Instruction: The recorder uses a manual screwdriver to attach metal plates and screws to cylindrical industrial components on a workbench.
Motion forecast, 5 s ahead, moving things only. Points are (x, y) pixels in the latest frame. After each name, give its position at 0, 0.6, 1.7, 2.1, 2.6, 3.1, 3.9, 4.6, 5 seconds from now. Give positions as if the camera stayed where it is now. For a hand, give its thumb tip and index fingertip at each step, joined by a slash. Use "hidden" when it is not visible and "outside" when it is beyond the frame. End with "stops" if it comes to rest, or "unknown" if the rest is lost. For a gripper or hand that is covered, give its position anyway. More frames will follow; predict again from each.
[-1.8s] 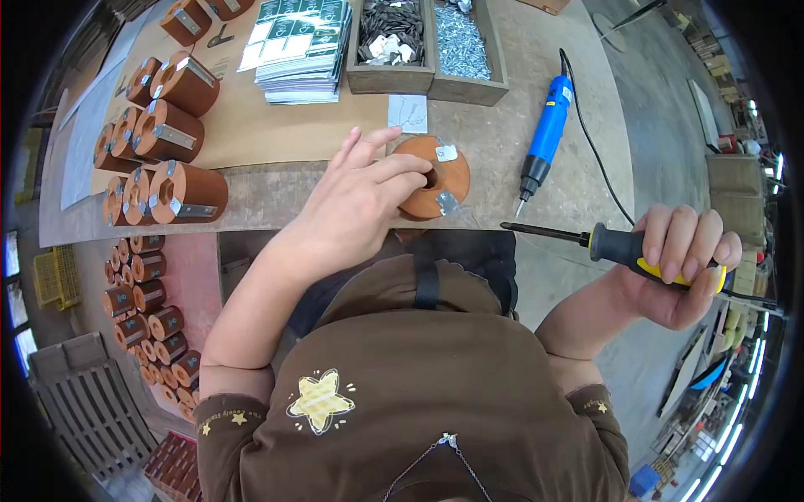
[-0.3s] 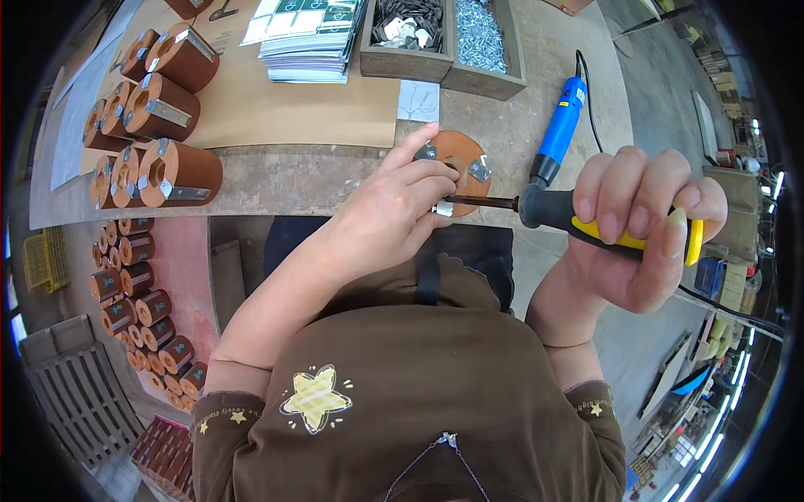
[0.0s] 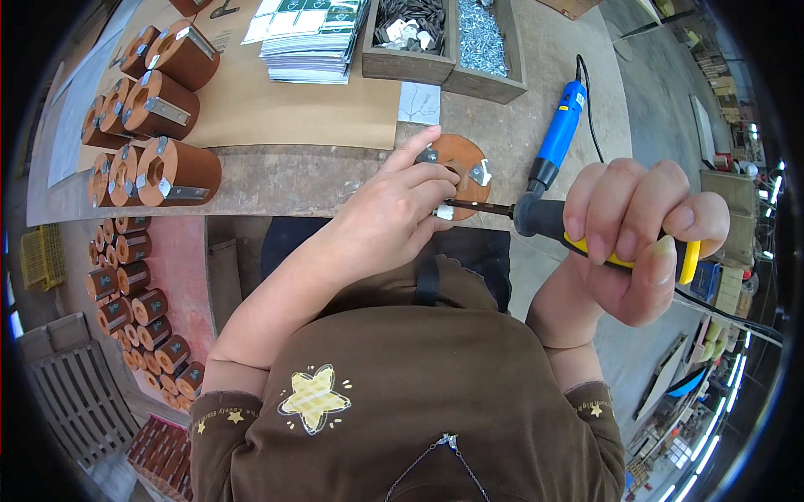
black and yellow screwdriver: (562, 222) (534, 212) (579, 231) (573, 216) (560, 221) (555, 215) (549, 213) (650, 269) (641, 270)
right hand: (663, 266)/(691, 224) (707, 323)/(646, 155) (602, 277)/(616, 235) (590, 244)/(610, 200) (593, 243)/(605, 191) (593, 226)/(604, 192) (624, 217)/(625, 174) (738, 321)/(735, 301) (727, 315)/(720, 301)

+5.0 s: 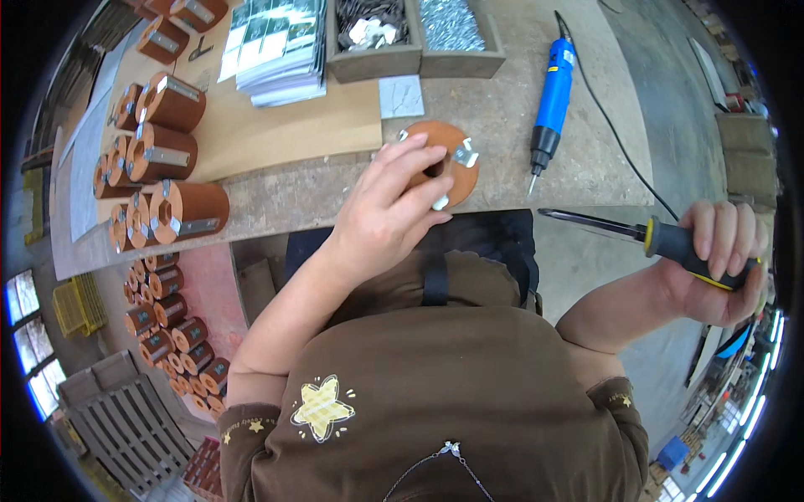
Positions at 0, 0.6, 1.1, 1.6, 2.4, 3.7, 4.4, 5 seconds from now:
black and yellow screwdriver: (660, 238) (637, 208) (641, 199) (664, 203) (656, 157) (681, 184) (696, 140) (712, 114)
orange cylinder with metal plates: (438, 164) (439, 181) (442, 176) hidden (179, 30) (151, 42) stops
orange cylinder with metal plates: (163, 40) (163, 40) (163, 40) (163, 40) (163, 40) (151, 54) (154, 52) (119, 74)
left hand: (436, 213)/(444, 187) (438, 214)/(438, 188) (446, 204)/(447, 178) (209, 51)/(164, 21) (192, 35)/(183, 21) (186, 5)/(175, 5) (150, 66)/(149, 51) (115, 79)/(107, 72)
right hand: (760, 282)/(752, 266) (707, 192)/(698, 188) (716, 180)/(706, 184) (743, 200)/(732, 203) (729, 146)/(719, 154) (727, 152)/(735, 169) (738, 96)/(749, 121) unknown

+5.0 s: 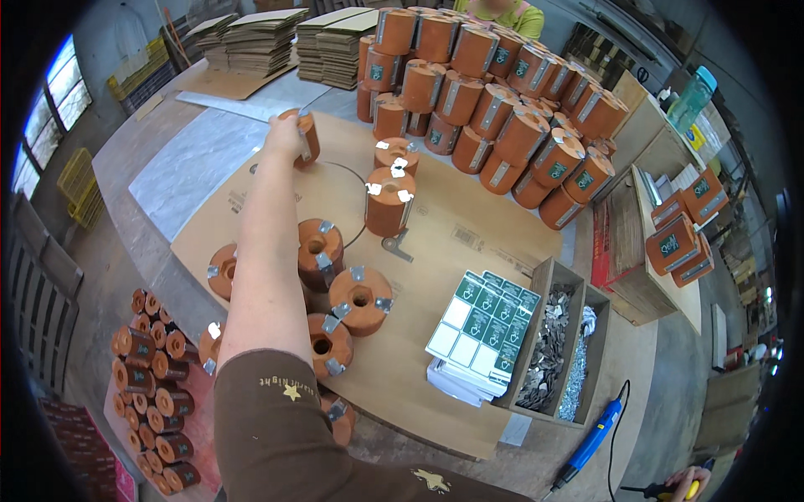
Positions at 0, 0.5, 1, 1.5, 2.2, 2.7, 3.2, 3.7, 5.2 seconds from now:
black and yellow screwdriver: (660, 492) (661, 468) (659, 468) (660, 461) (671, 458) (678, 456) (652, 466) (649, 500) outside
orange cylinder with metal plates: (389, 202) (389, 202) (363, 187) (313, 170) stops
orange cylinder with metal plates: (397, 156) (397, 156) (397, 156) (397, 156) (370, 151) (337, 148) stops
orange cylinder with metal plates: (361, 300) (361, 300) (361, 300) (361, 300) (361, 300) (361, 300) (361, 300) (364, 302) (534, 492)
left hand: (296, 138)/(295, 118) (368, 179)/(367, 154) (355, 205)/(365, 172) (324, 178)/(314, 142) (364, 155)/(367, 134) (341, 155)/(323, 126) (282, 264)/(278, 220) (372, 323)/(358, 292) outside/(528, 501)
right hand: (686, 473)/(690, 474) (690, 444)/(694, 447) (688, 445)/(691, 450) (688, 438)/(692, 442) (687, 439)/(689, 444) (689, 442)/(690, 448) (696, 449)/(698, 451) (684, 498)/(678, 501) outside

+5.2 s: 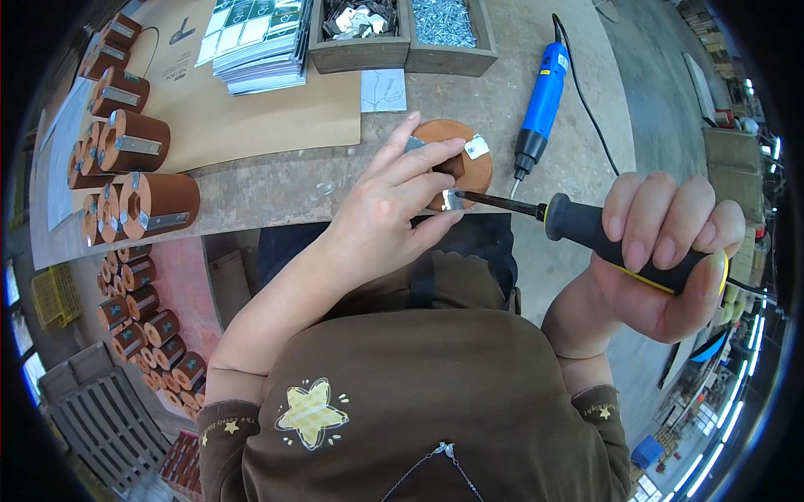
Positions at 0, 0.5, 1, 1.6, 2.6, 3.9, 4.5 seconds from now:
black and yellow screwdriver: (580, 223) (566, 213) (563, 216) (550, 216) (547, 167) (663, 225) (609, 217)
orange cylinder with metal plates: (450, 164) (448, 163) (452, 162) (451, 163) (450, 162) (420, 165) (434, 160)
left hand: (451, 213)/(451, 187) (451, 213)/(448, 187) (448, 212)/(450, 184) (449, 214)/(449, 185) (444, 212)/(445, 190) (382, 203)/(394, 177) (441, 197)/(435, 170)
right hand: (716, 287)/(707, 248) (718, 278)/(707, 229) (710, 305)/(704, 249) (653, 349)/(686, 286) (679, 214)/(733, 108) unknown

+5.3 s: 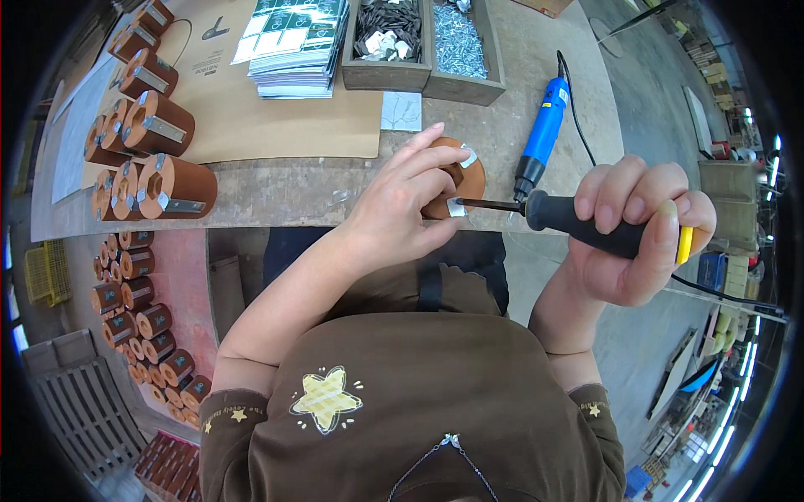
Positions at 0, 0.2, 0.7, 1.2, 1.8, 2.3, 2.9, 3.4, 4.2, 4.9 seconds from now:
black and yellow screwdriver: (562, 215) (561, 214) (556, 212) (555, 207) (523, 223) (516, 192) (525, 183) (524, 195) (516, 200) (533, 179)
right hand: (672, 220)/(689, 208) (675, 219)/(684, 212) (667, 225)/(679, 211) (661, 217)/(677, 208) (621, 319)/(617, 221) (630, 214)/(640, 178) (585, 220)/(625, 107) (598, 293)/(641, 218) (650, 274)/(657, 204) (616, 241)/(650, 185)

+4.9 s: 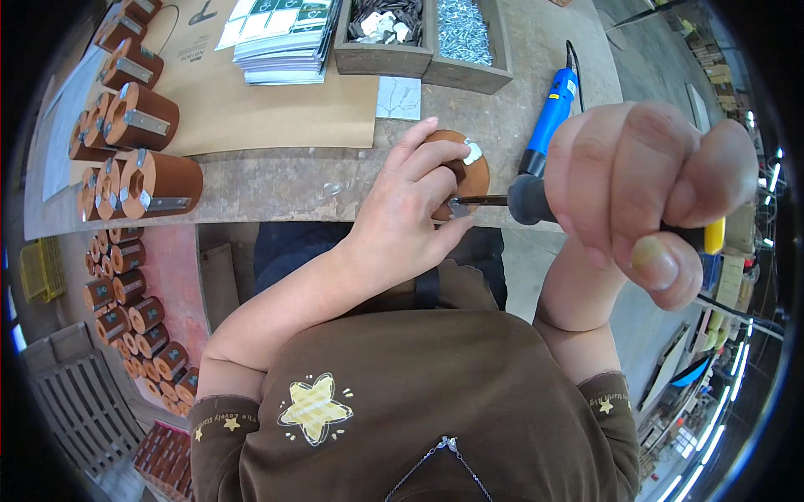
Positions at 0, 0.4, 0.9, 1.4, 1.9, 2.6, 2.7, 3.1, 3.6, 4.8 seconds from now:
black and yellow screwdriver: (559, 203) (587, 228) (661, 242) (628, 245) (628, 238) (496, 208) (497, 196) (499, 194) (490, 245) (473, 179)
orange cylinder with metal plates: (452, 173) (451, 172) (421, 148) (430, 148) (438, 162) (427, 165) stops
left hand: (456, 215)/(445, 201) (453, 213)/(446, 196) (377, 179)/(399, 152) (455, 169)/(432, 155) (460, 198)/(436, 180) (391, 175)/(377, 167) (390, 169)/(378, 169) (394, 154)/(384, 149) (397, 199)/(404, 158) (415, 157)/(416, 102)
right hand: (645, 285)/(694, 233) (631, 280)/(694, 234) (749, 295)/(753, 306) (719, 272)/(733, 268) (713, 253)/(724, 251) (456, 207)/(475, 206) (457, 190)/(474, 197) (454, 190)/(472, 192) (465, 238)/(465, 178) (470, 185)/(441, 112)

